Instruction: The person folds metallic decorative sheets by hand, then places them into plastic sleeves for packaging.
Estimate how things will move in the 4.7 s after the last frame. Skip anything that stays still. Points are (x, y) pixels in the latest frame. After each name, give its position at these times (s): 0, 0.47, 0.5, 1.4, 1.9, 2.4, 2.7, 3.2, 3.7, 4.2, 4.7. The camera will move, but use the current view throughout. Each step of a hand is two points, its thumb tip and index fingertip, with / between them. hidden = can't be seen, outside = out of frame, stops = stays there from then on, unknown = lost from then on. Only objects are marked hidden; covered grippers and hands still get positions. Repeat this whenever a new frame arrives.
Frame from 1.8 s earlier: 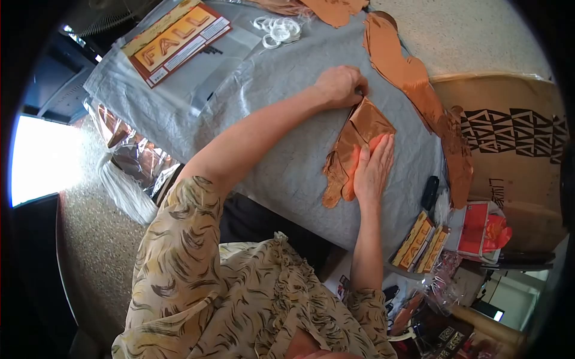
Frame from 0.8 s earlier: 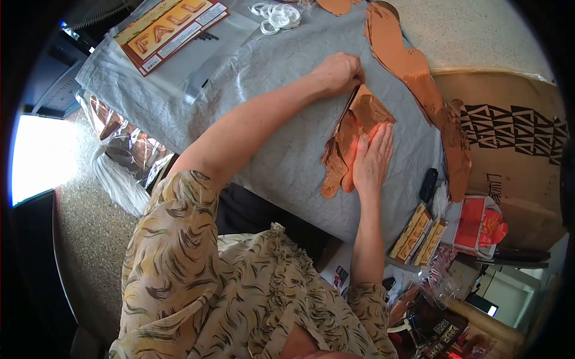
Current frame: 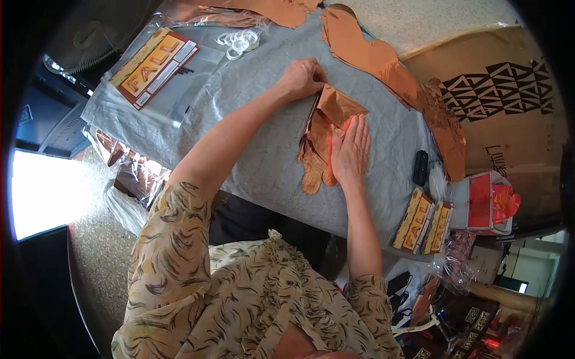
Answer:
left hand: (323, 86)/(323, 80) (313, 106)/(322, 94) (313, 106)/(323, 93) (326, 131)/(338, 100) (325, 136)/(340, 100) (326, 137)/(342, 101) unknown

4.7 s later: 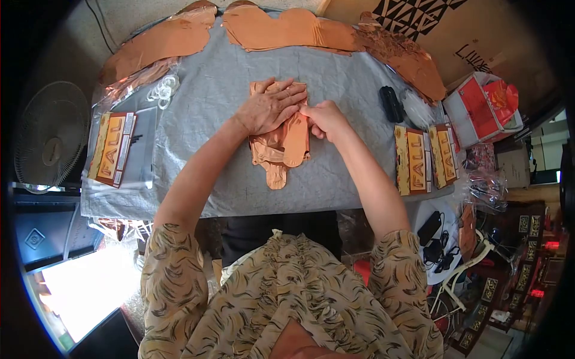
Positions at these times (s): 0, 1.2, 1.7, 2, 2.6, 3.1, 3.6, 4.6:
left hand: (293, 109)/(304, 93) (297, 114)/(303, 84) (296, 116)/(300, 86) (297, 119)/(301, 89) (298, 122)/(304, 94) unknown
right hand: (299, 106)/(304, 120) (310, 98)/(310, 102) (297, 99)/(299, 104) (299, 101)/(297, 103) (299, 102)/(296, 105) (315, 102)/(321, 107) (304, 87)/(314, 85) (327, 118)/(321, 101)

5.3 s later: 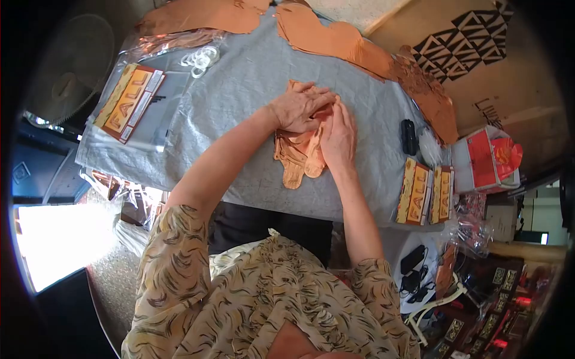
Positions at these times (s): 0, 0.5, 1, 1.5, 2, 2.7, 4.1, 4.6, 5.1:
left hand: (316, 120)/(334, 94) (281, 87)/(276, 86) (292, 103)/(280, 94) (292, 103)/(279, 90) (289, 102)/(295, 86) (290, 101)/(293, 87) (292, 86)/(294, 80) (288, 102)/(293, 88) (288, 111)/(294, 89)
right hand: (328, 120)/(333, 104) (318, 126)/(334, 111) (319, 127)/(333, 112) (318, 128)/(334, 112) (319, 130)/(334, 111) (303, 110)/(320, 89) (291, 119)/(296, 98) (292, 120)/(296, 98) (325, 144)/(322, 125)

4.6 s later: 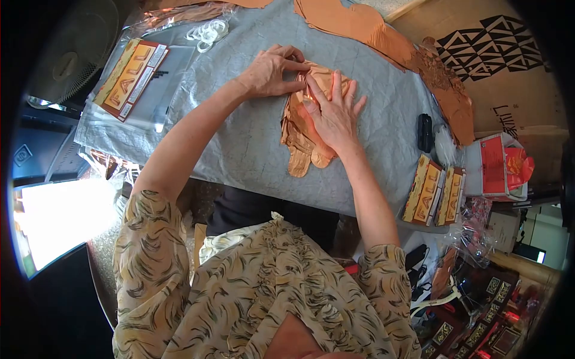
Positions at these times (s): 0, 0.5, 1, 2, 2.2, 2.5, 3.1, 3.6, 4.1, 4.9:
copper foil balloon stack: (312, 118) (317, 118) (318, 117) (323, 107) (320, 105) (319, 108) (316, 99) stops
left hand: (300, 83)/(307, 68) (299, 92)/(308, 69) (286, 99)/(299, 83) (292, 120)/(300, 113) (291, 124)/(299, 115) (287, 121)/(297, 107) (294, 118)/(287, 110) (292, 116)/(288, 110) (291, 116)/(288, 111) (287, 111)/(287, 81)
right hand: (304, 102)/(310, 79) (337, 131)/(336, 110) (354, 139)/(345, 128) (351, 141)/(348, 126) (348, 136)/(347, 126) (348, 133)/(346, 121) (339, 124)/(345, 126) (340, 119)/(348, 127) (302, 144)/(319, 106) (301, 142)/(316, 106)

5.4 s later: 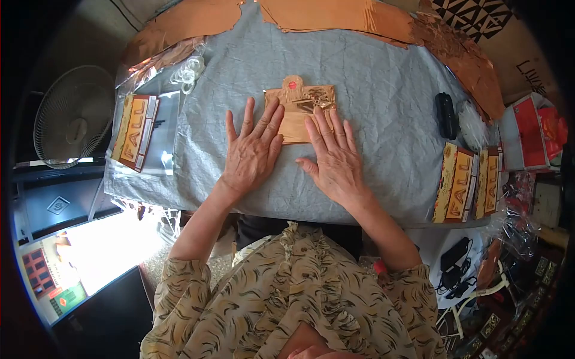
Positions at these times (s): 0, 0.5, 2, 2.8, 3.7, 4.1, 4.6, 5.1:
copper foil balloon stack: (299, 114) (302, 112) (305, 114) hidden (314, 115) stops
left hand: (279, 139)/(281, 109) (294, 114)/(281, 98) (317, 117)/(318, 84) unknown
right hand: (300, 161)/(311, 119) (302, 160)/(314, 121) (301, 162)/(306, 129) (356, 114)/(350, 111) (336, 107)/(341, 113) (334, 108)/(336, 113) (330, 95)/(329, 95) (337, 101)/(338, 98)

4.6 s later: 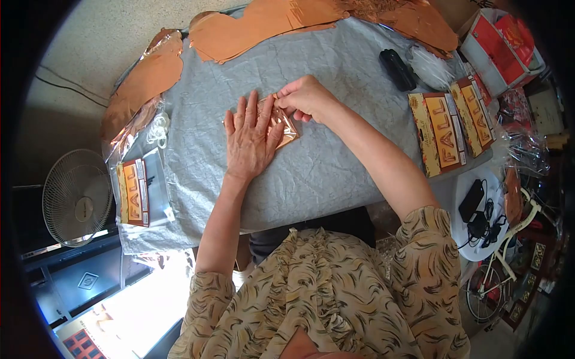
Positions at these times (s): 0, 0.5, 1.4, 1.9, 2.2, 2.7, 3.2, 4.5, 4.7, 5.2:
copper foil balloon stack: (264, 124) (263, 124) (262, 124) (256, 129) (256, 130) (251, 130) (249, 146) (359, 176) (458, 196) (489, 231)
right hand: (275, 101)/(276, 101) (282, 104)/(283, 101) (294, 117)/(296, 117) (291, 122)/(284, 116) (289, 126)/(276, 123) (279, 147)/(273, 132) (269, 157)/(282, 164) (383, 187)/(378, 180) (465, 210)/(461, 194) (484, 246)/(489, 229)

